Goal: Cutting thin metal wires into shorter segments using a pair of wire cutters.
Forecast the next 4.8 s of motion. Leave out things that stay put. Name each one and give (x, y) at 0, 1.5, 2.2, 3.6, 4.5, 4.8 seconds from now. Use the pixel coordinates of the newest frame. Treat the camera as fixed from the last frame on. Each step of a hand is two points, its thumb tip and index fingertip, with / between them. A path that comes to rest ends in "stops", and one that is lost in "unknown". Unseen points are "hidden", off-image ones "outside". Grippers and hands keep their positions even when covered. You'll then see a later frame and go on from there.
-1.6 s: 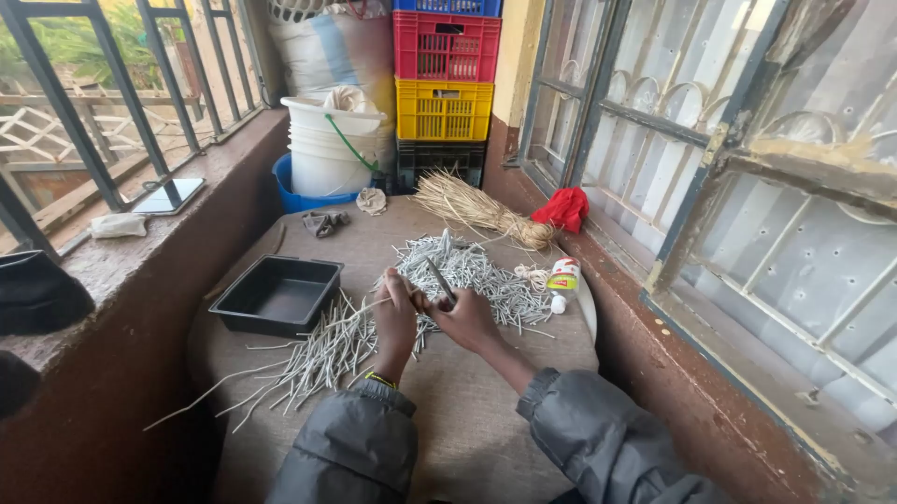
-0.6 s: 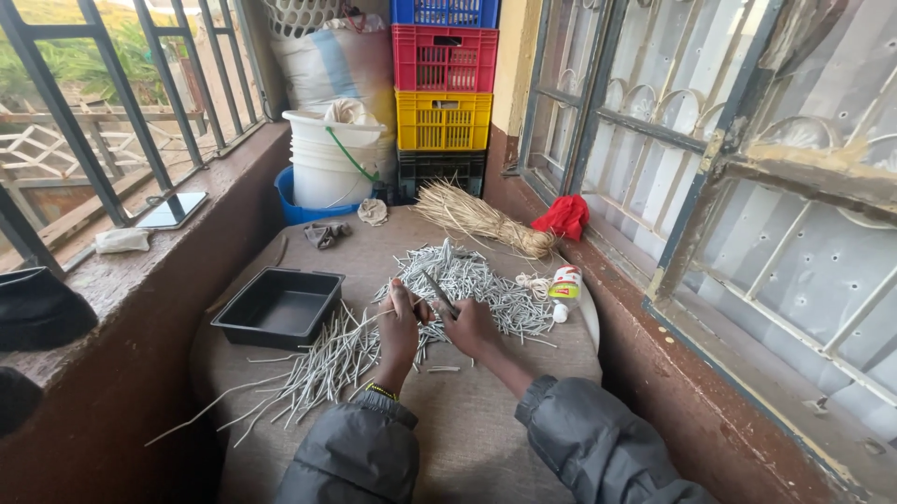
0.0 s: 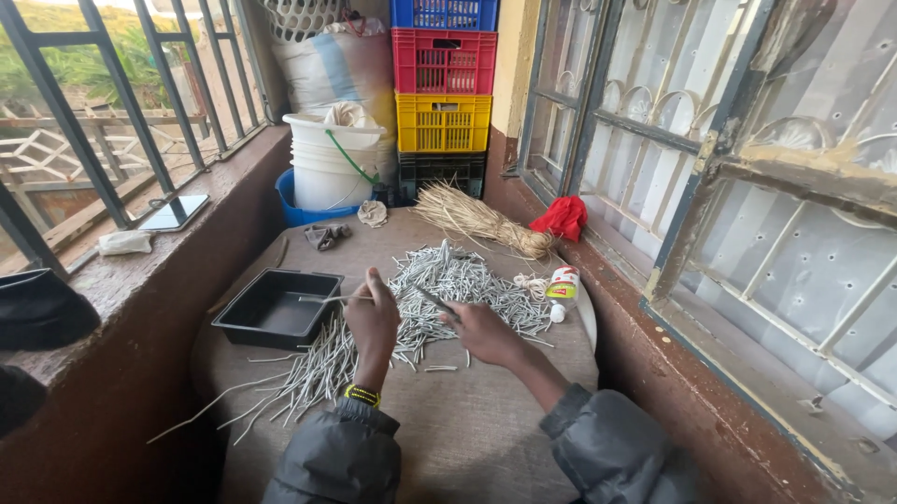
black-handled wire cutters: (439, 304) (476, 326) (477, 319) (466, 309) (465, 304) (463, 302)
thin straight metal wire: (350, 298) (424, 295) (436, 292) (417, 315) stops
left hand: (374, 270)/(398, 306) (443, 294)/(443, 291) (452, 295)/(450, 285) (446, 283)/(442, 326) (448, 282)/(446, 327) (443, 278)/(441, 322)
right hand: (445, 320)/(445, 331) (466, 328)/(475, 337) (465, 304)/(463, 326) (448, 330)/(459, 345) (452, 330)/(465, 349) (444, 318)/(460, 341)

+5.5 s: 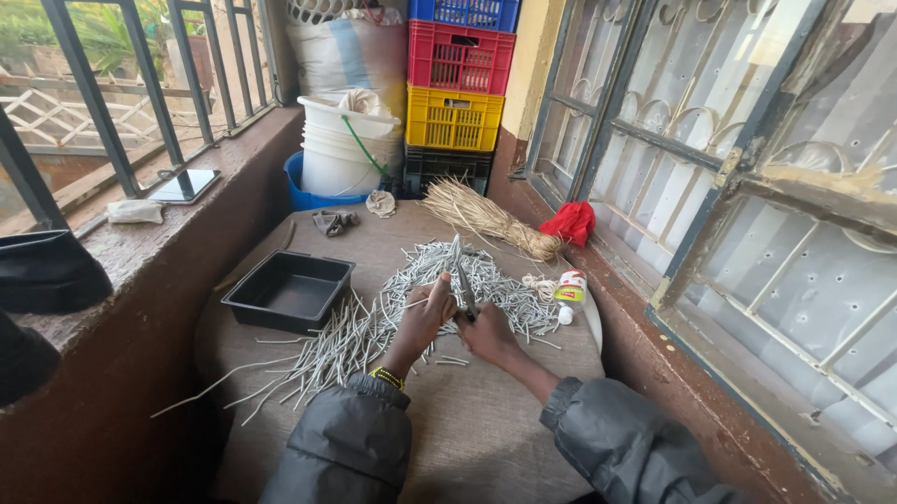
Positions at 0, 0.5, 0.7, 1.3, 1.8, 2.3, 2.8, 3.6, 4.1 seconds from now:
black-handled wire cutters: (465, 294) (460, 296) (461, 298) (456, 293) (454, 288) (455, 289) (447, 306) (444, 322) (444, 323)
thin straight metal wire: (422, 301) (417, 300) (421, 301) (418, 297) (412, 289) (403, 293) (373, 291) hidden hidden
left hand: (448, 271)/(442, 319) (445, 273)/(443, 323) (444, 274)/(443, 318) (443, 273)/(439, 318) (431, 261)/(432, 309) (420, 262)/(427, 307) (396, 268)/(404, 308) (380, 353)/(389, 345) (371, 331)/(383, 327)
right hand: (454, 316)/(461, 341) (444, 313)/(446, 331) (438, 321)/(448, 341) (444, 317)/(456, 335) (437, 307)/(449, 334) (442, 302)/(446, 332) (428, 314)/(415, 336) (426, 328)/(409, 349) (427, 327)/(408, 351)

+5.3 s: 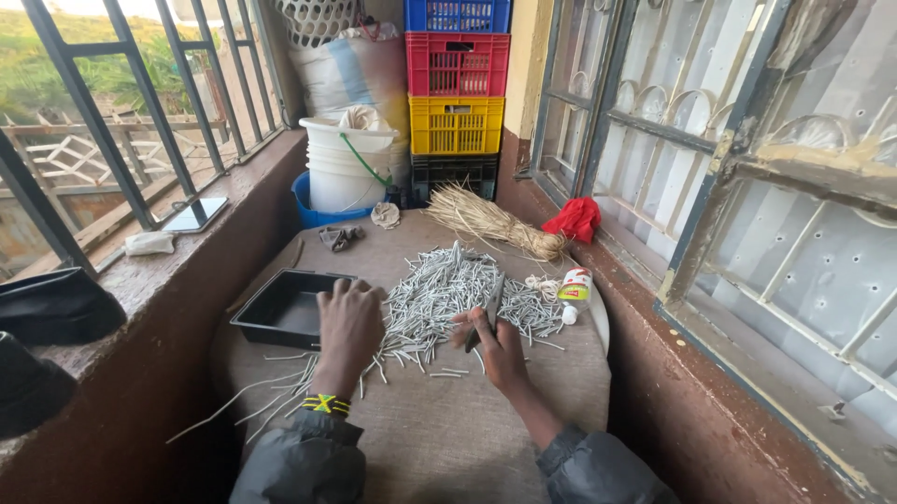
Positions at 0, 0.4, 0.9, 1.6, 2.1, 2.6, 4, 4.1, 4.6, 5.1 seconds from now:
black-handled wire cutters: (491, 309) (525, 306) (508, 319) (524, 332) stops
long bent metal wire bunch: hidden hidden (433, 259) (474, 285) (472, 299) (462, 304) (438, 314) (435, 314) (437, 305) (447, 310)
left hand: (372, 315)/(383, 304) (411, 272)/(426, 251) (435, 264)/(432, 255) (472, 282)/(477, 278) (472, 308)/(468, 295) (456, 311)/(456, 297) (421, 279)/(423, 283) (398, 279)/(410, 285) (421, 271)/(435, 283) (400, 269)/(408, 277)
right hand: (478, 308)/(452, 322) (520, 310)/(527, 308) (512, 334)/(506, 320) (466, 293)/(470, 280) (461, 313)/(474, 277) (451, 319)/(467, 280) (442, 326)/(448, 353) (446, 322)/(448, 344) (438, 322)/(442, 325) (442, 301)/(450, 326)

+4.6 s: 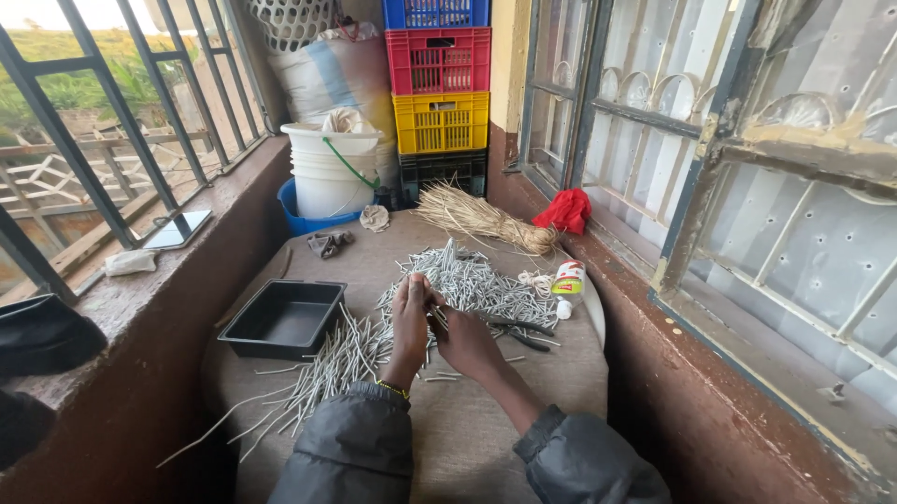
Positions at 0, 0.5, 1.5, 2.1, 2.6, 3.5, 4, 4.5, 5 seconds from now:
long bent metal wire bunch: (432, 307) (441, 311) (437, 315) (428, 311) (447, 306) (432, 326) (434, 330) (411, 300) (397, 299)
left hand: (413, 273)/(428, 284) (392, 272)/(400, 280) (378, 276)/(390, 310) (383, 261)/(391, 297) (407, 273)/(413, 287) (431, 272)/(438, 295) (422, 267)/(433, 288) (384, 264)/(399, 279) (370, 276)/(387, 292)
right hand: (433, 323)/(438, 326) (435, 302)/(446, 327) (427, 316)/(440, 336) (440, 309)/(436, 328) (472, 290)/(460, 306) (425, 337)/(427, 342) (432, 352)/(440, 356) (438, 337)/(437, 353) (437, 330)/(440, 349)

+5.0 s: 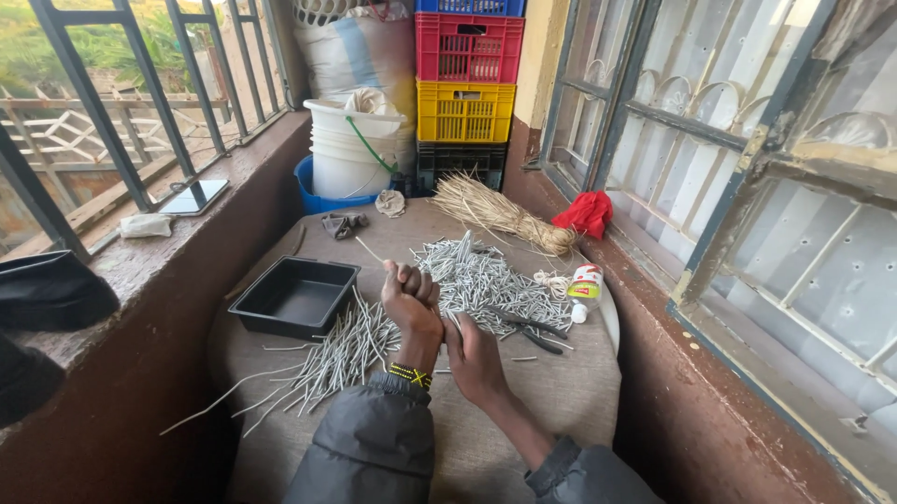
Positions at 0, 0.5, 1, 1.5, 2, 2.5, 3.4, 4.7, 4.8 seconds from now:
long bent metal wire bunch: (412, 287) (419, 278) (455, 284) (423, 273) (442, 268) (460, 267) (401, 268) (426, 264) (411, 270)
left hand: (387, 261)/(402, 279) (406, 258)/(416, 282) (453, 255)/(460, 276) (412, 262)/(425, 275) (440, 262)/(450, 274) (455, 261)/(448, 293) (400, 260)/(409, 290) (434, 255)/(448, 253) (417, 263)/(427, 256)
right hand: (451, 322)/(451, 342) (451, 313)/(450, 349) (456, 329)/(467, 349) (488, 301)/(477, 334) (489, 304)/(473, 309) (453, 323)/(465, 359) (450, 334)/(445, 359) (454, 300)/(465, 322) (484, 288)/(476, 308)

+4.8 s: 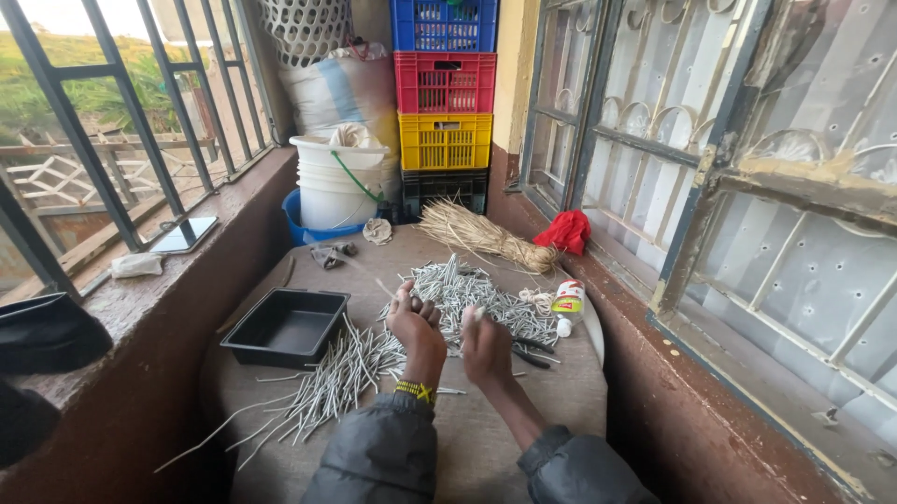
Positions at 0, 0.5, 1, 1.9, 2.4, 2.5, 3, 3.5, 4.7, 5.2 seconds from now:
long bent metal wire bunch: (397, 298) (417, 280) (447, 283) (405, 293) (422, 293) (421, 282) (418, 280) (410, 291) (411, 277) (412, 290)
left hand: (402, 291)/(411, 284) (429, 282)/(444, 291) (454, 286)/(467, 307) (406, 281)/(416, 319) (424, 280)/(434, 309) (422, 281)/(428, 315) (425, 276)/(428, 310) (413, 291)/(426, 316) (412, 274)/(429, 297) (414, 281)/(426, 306)
right hand: (468, 312)/(462, 333) (451, 321)/(453, 347) (447, 355)/(451, 360) (455, 347)/(454, 360) (470, 330)/(464, 359) (465, 333)/(463, 364) (461, 331)/(466, 355) (512, 314)/(493, 332) (456, 361)/(451, 360) (461, 355)/(454, 352)

